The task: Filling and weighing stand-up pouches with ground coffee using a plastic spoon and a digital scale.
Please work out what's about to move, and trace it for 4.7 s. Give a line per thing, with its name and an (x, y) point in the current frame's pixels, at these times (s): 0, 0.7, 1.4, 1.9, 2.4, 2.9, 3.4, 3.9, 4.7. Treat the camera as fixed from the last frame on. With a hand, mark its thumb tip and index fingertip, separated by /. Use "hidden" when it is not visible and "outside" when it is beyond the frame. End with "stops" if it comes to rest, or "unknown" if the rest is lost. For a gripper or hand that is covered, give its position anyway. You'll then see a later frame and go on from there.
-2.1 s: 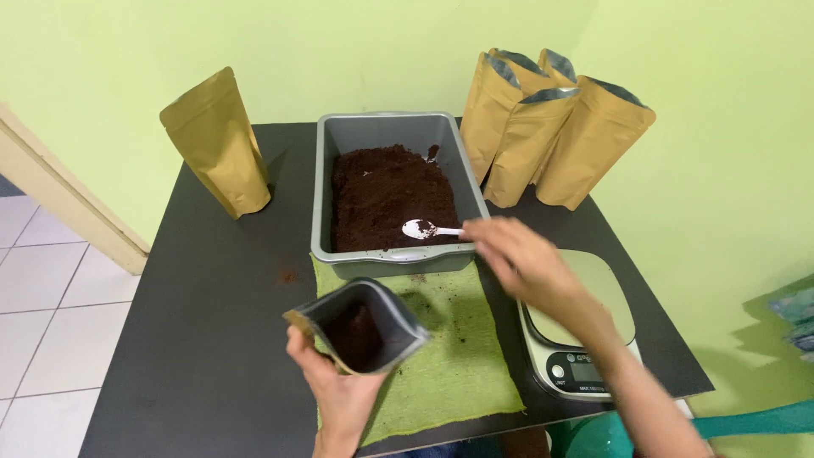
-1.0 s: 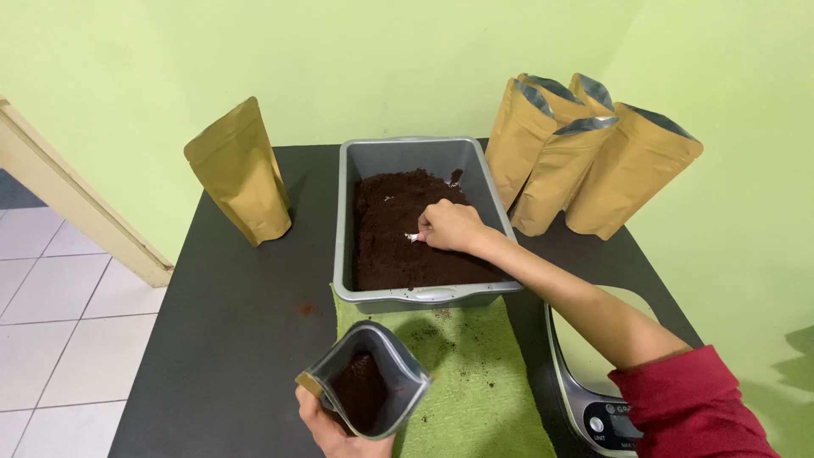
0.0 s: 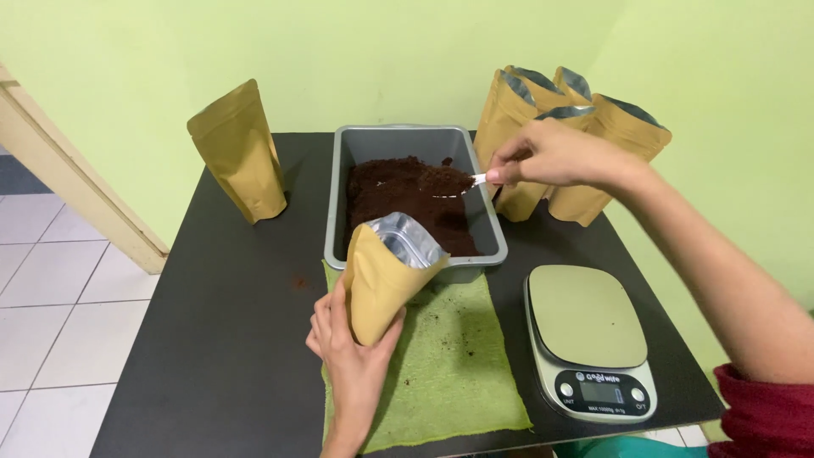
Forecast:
kraft stand-up pouch: (385, 277) (387, 276) (430, 313) (431, 325) (435, 338) (448, 387) (444, 389) (435, 326) (644, 277)
white plastic spoon: (471, 182) (423, 231) (446, 232) (430, 237) stops
left hand: (405, 316)/(346, 274) (407, 312)/(345, 266) (467, 356)/(380, 302) (392, 339)/(400, 333) (387, 359)/(402, 337) (393, 368)/(405, 337) (389, 371)/(404, 338) (389, 358)/(395, 335) (466, 372)/(473, 346)
right hand: (489, 178)/(493, 194) (446, 232)/(438, 215) (468, 229)/(461, 208) (471, 361)/(463, 351) (490, 370)/(472, 347) (469, 379)/(466, 358) (493, 380)/(473, 359) (464, 351)/(462, 326) (655, 313)/(654, 322)

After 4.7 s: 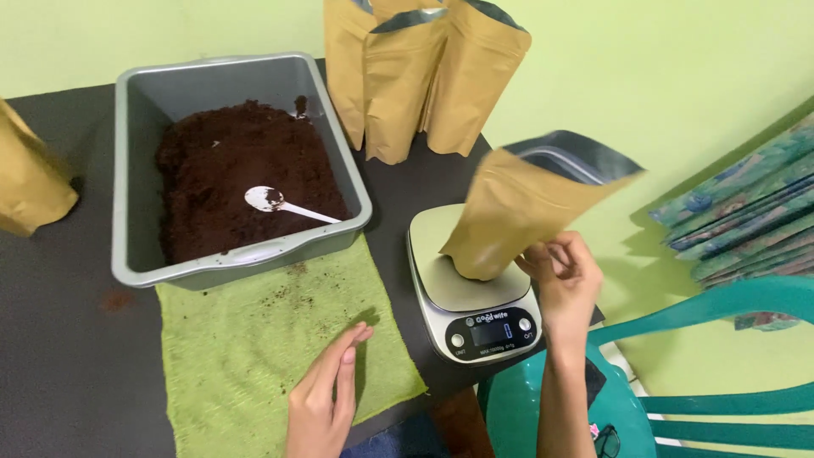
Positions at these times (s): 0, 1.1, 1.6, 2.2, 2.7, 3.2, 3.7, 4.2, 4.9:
kraft stand-up pouch: (524, 206) (513, 191) (513, 191) (520, 193) (356, 279) (286, 394) (296, 391) (300, 385) (287, 388)
white plastic spoon: (287, 206) (287, 206) (287, 206) (287, 206) (287, 206) (287, 206) (296, 202) (280, 121) (267, 156)
left hand: (353, 357)/(357, 324) (347, 346)/(360, 323) (348, 345)/(359, 322) (336, 359)/(342, 327) (371, 398)/(248, 325) (288, 385)/(209, 361) (269, 383)/(225, 360) (263, 379)/(231, 358) (269, 389)/(212, 350)
right hand: (537, 243)/(537, 251) (389, 391)/(381, 383) (393, 394)/(383, 391) (546, 234)/(540, 227) (407, 328)/(407, 327) (310, 215)/(304, 219) (319, 205)/(340, 203) (303, 121)/(315, 129) (280, 147)/(289, 163)

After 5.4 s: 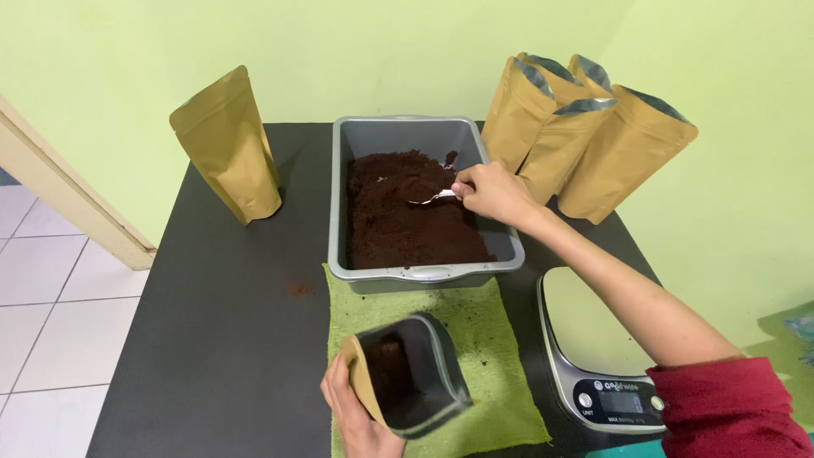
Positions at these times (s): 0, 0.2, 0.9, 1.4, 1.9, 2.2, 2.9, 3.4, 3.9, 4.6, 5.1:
kraft stand-up pouch: (402, 377) (397, 349) (406, 327) (398, 332) (393, 391) (404, 392) (406, 324) (401, 326) (396, 369) (444, 323) (460, 335)
white plastic spoon: (441, 195) (454, 195) (499, 277) (465, 273) (464, 209) (441, 220) (514, 203) (465, 279) (477, 224) (468, 238) (468, 238)
left hand: (403, 390)/(352, 352) (413, 386)/(348, 347) (420, 373)/(358, 330) (420, 376)/(347, 334) (365, 373)/(352, 351) (363, 374)/(356, 353) (420, 369)/(348, 326) (421, 372)/(346, 328) (469, 388)/(394, 341) (415, 364)/(387, 316) (416, 370)/(410, 352)
right hand: (461, 186)/(469, 202) (477, 184)/(478, 202) (529, 252)/(551, 287) (523, 268)/(550, 283) (491, 208)/(492, 213) (454, 210)/(456, 220) (550, 192)/(554, 218) (514, 280)/(533, 276) (506, 223)/(506, 224) (489, 366)/(479, 340) (496, 367)/(490, 352)

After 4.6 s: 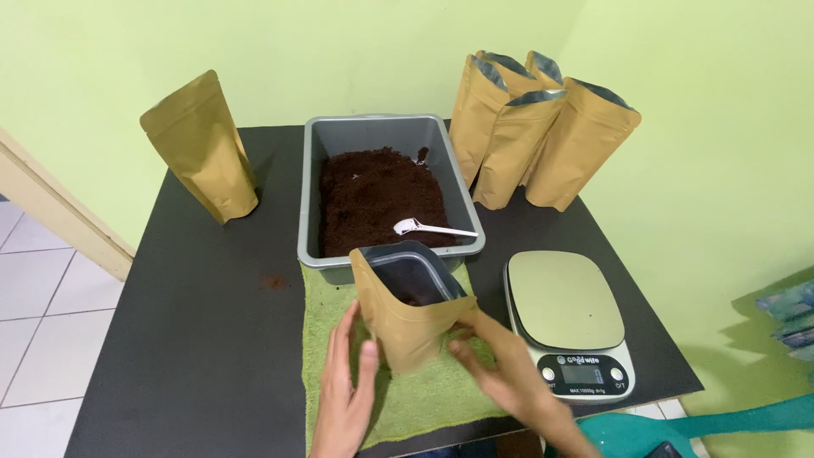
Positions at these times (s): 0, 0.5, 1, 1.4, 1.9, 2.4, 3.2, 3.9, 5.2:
kraft stand-up pouch: (410, 309) (426, 319) (439, 327) (430, 325) (424, 323) (427, 323) (719, 246) (680, 238) (539, 279)
left hand: (377, 345)/(355, 304) (381, 352)/(375, 336) (392, 350)/(397, 330) (385, 350)/(388, 335) (386, 352)/(384, 334) (344, 354)/(348, 325) (332, 348)/(338, 327) (333, 347)/(342, 331) (386, 372)/(360, 327)
right hand: (450, 345)/(442, 322) (458, 347)/(452, 333) (470, 351)/(463, 335) (454, 358)/(449, 349) (456, 356)/(462, 360) (465, 348)/(461, 335) (703, 301)/(723, 316) (670, 289)/(684, 296) (551, 322)/(561, 312)

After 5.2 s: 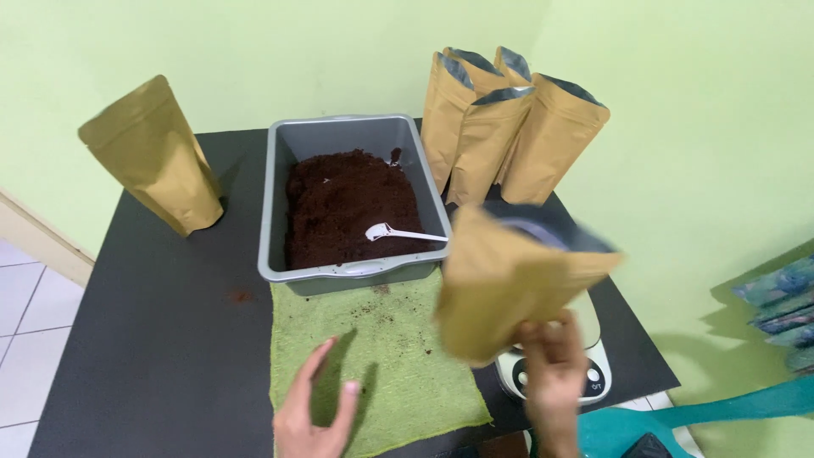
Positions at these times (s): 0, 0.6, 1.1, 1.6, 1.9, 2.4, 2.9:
kraft stand-up pouch: (511, 282) (324, 365) (404, 401) (405, 405) (401, 399) (404, 405) (410, 399)
white plastic spoon: (402, 234) (402, 234) (391, 234) (383, 181) (359, 201) (401, 180) (356, 200)
left hand: (354, 387)/(327, 341) (367, 391)/(301, 352) (383, 417)/(348, 367) (381, 416)/(363, 367) (377, 408)/(363, 364) stops
right hand: (524, 326)/(534, 315) (419, 345)/(393, 316) (401, 241)/(410, 229) (410, 180)/(411, 183) (380, 198)/(377, 203) (420, 190)/(424, 188) (379, 197)/(382, 200)

